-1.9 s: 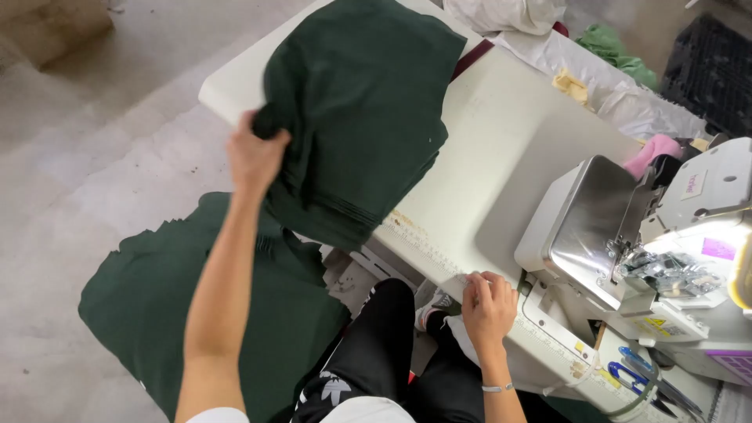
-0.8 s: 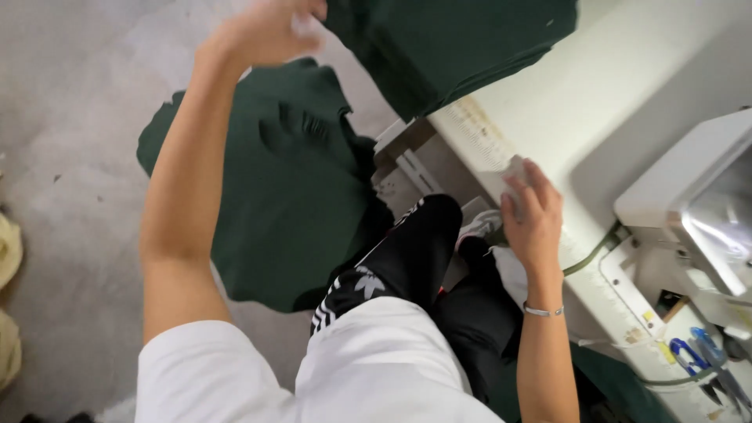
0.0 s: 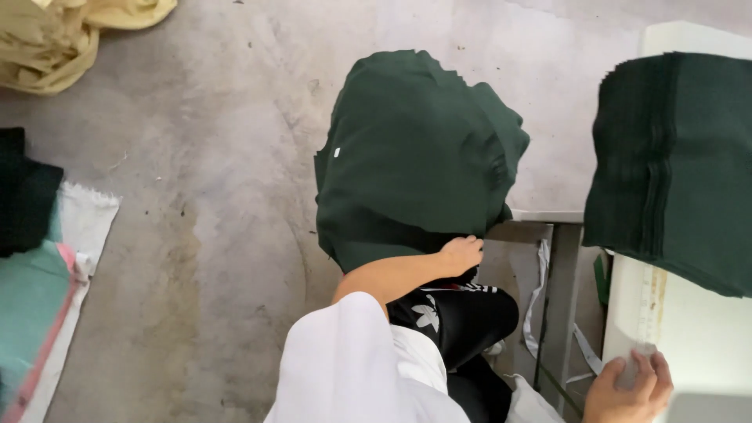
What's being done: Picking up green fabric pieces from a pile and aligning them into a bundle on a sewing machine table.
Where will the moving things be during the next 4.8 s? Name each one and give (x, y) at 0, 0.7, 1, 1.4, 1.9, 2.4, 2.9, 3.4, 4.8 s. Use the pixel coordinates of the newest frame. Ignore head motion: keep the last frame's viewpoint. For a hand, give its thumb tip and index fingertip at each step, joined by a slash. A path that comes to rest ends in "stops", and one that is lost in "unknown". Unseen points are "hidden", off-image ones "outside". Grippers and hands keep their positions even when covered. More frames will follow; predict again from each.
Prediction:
dark green fabric piece: (699, 170) (699, 170) (699, 170) (733, 144) (749, 148) outside (468, 276) (423, 207) (471, 219)
left hand: (467, 257)/(478, 255) (531, 303)/(534, 308) (714, 297)/(736, 299) outside outside outside (489, 361)/(485, 364) (412, 265)/(408, 256) (492, 303)/(494, 302)
right hand: (625, 361)/(634, 355) (591, 356)/(622, 346) (608, 352)/(637, 341) (629, 361)/(646, 348) (631, 360)/(659, 352) (670, 394)/(707, 395) outside outside outside

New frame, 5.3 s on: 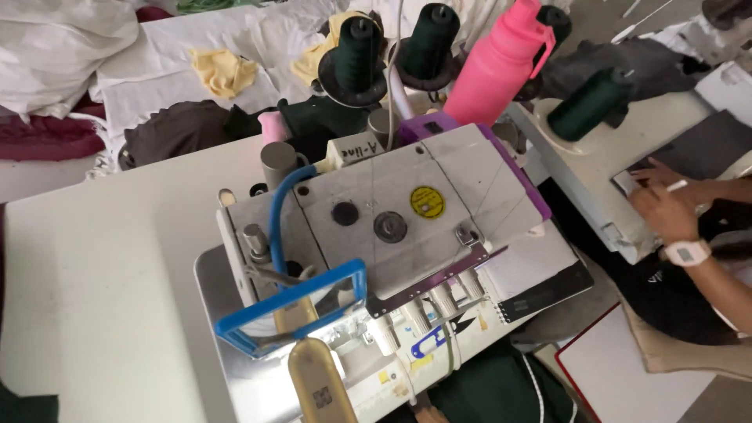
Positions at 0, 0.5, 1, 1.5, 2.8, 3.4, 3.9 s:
dark green fabric piece: outside outside outside outside (272, 421) (316, 391) (324, 393)

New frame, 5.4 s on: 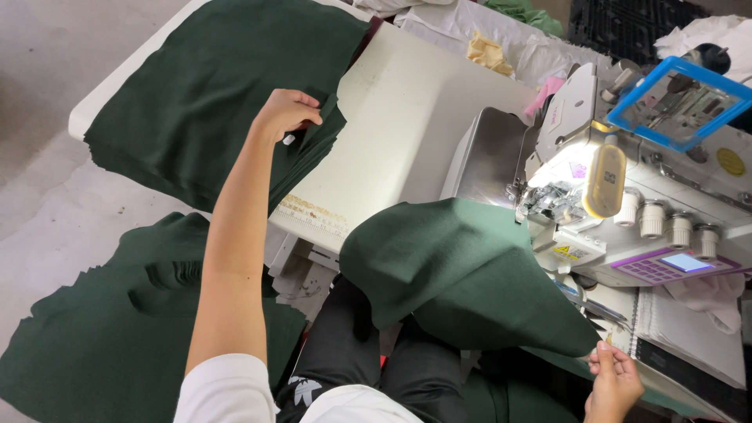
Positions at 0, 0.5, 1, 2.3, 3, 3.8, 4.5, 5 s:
dark green fabric piece: (464, 270) (466, 276) (489, 273) (462, 267) (461, 258) stops
dark green fabric piece: (135, 341) (135, 341) (145, 349) (136, 388) outside (433, 339) (478, 275) (500, 295)
left hand: (323, 122)/(320, 108) (317, 92)/(315, 91) (259, 312)/(261, 302) (132, 350)/(140, 350) (432, 367)/(446, 341) (446, 325)/(441, 331) (487, 189)/(481, 193) (491, 245)/(500, 244)
right hand: (602, 342)/(605, 345) (605, 342)/(608, 346) (613, 350)/(614, 354) (542, 321)/(541, 313) (454, 339)/(460, 320) (427, 362)/(432, 345) (602, 292)/(613, 294) (600, 367)/(616, 357)

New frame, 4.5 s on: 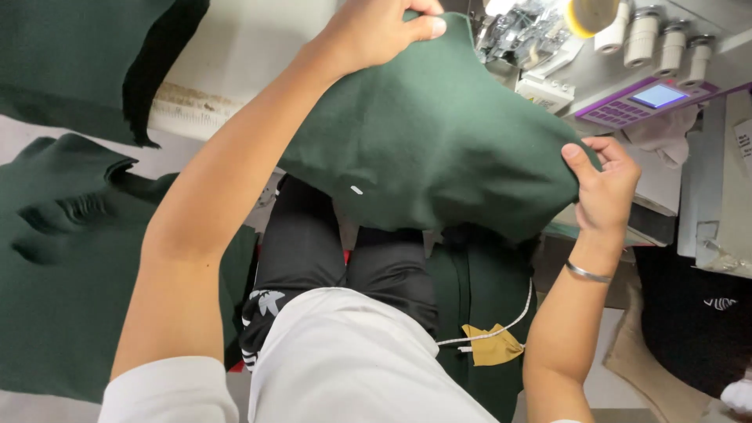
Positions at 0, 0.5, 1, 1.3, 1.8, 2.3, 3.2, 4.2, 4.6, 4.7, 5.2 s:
dark green fabric piece: (413, 134) (413, 134) (335, 127) (444, 174) (456, 196) (442, 208) (430, 217) (422, 218) stops
dark green fabric piece: (429, 147) (461, 168) (502, 156) (513, 186) (486, 209) (454, 225) (429, 224) (420, 228) (410, 226) stops
left hand: (436, 30)/(429, 38) (444, 102)/(457, 97) (456, 105)/(452, 95) (430, 169)/(434, 173) (371, 196)/(370, 195) (372, 196)/(368, 195) (366, 199)/(363, 197) (364, 207)/(362, 199) (361, 200)/(356, 195) stops
right hand: (568, 147)/(579, 147) (562, 226)/(580, 213) (521, 175)/(529, 174) (520, 201)/(524, 197) (536, 238)/(545, 240) (522, 241)/(533, 241) (503, 257)/(501, 255) (477, 240)/(479, 243) (478, 249)/(479, 251) (477, 253)/(478, 255) (479, 248)/(481, 250)

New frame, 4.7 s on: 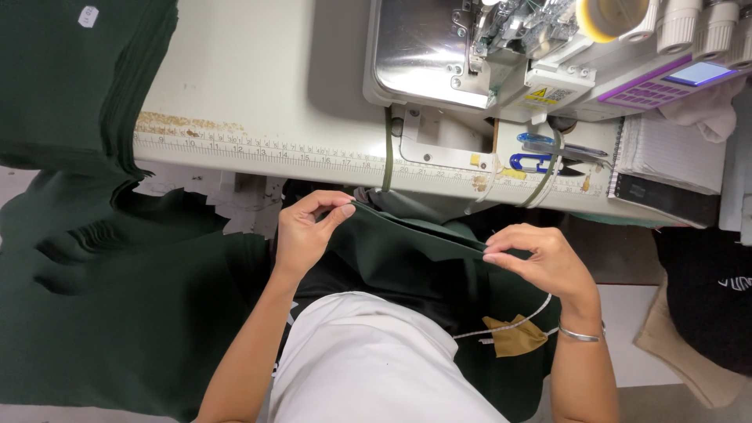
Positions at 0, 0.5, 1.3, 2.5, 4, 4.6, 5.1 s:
dark green fabric piece: (423, 227) (423, 225) (393, 202) (365, 214) (409, 180) (414, 200) (401, 202)
dark green fabric piece: (405, 253) (406, 251) (367, 223) (341, 235) (353, 178) (377, 221) (375, 216)
left hand: (355, 208)/(350, 204) (355, 209)/(349, 205) (306, 176)/(294, 175) (327, 155)/(318, 150) (352, 114)/(355, 113) (350, 158)/(344, 152) (342, 168)/(347, 164)
right hand: (489, 255)/(490, 259) (490, 250)/(492, 252) (468, 235)/(470, 240) (422, 267)/(435, 269) (468, 252)/(490, 263) (471, 257)/(495, 269) (453, 244)/(448, 235)

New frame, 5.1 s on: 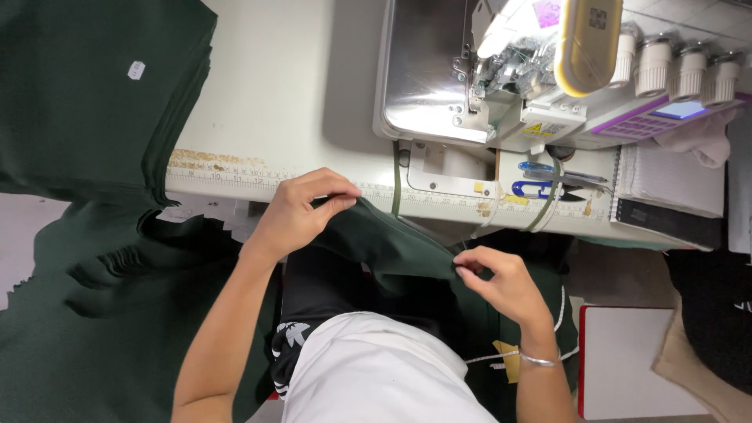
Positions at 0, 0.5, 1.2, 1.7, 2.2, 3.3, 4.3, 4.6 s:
dark green fabric piece: (409, 231) (451, 224) (444, 240) (408, 251) (391, 234) (384, 232) (401, 236) (401, 235)
dark green fabric piece: (385, 244) (441, 256) (428, 266) (398, 279) (389, 263) (376, 256) (393, 266) (387, 265)
left hand: (355, 201)/(359, 197) (330, 225)/(380, 224) (361, 220)/(349, 216) (388, 230)/(389, 225) (372, 215)/(367, 206) (358, 207)/(332, 225) (377, 243)/(370, 238) (373, 230)/(367, 227)
right hand: (460, 271)/(454, 262) (546, 245)/(533, 236) (533, 258)/(531, 260) (391, 242)/(399, 230) (390, 232)/(395, 228) (406, 248)/(410, 250) (427, 252)/(432, 257) (419, 259)/(423, 263)

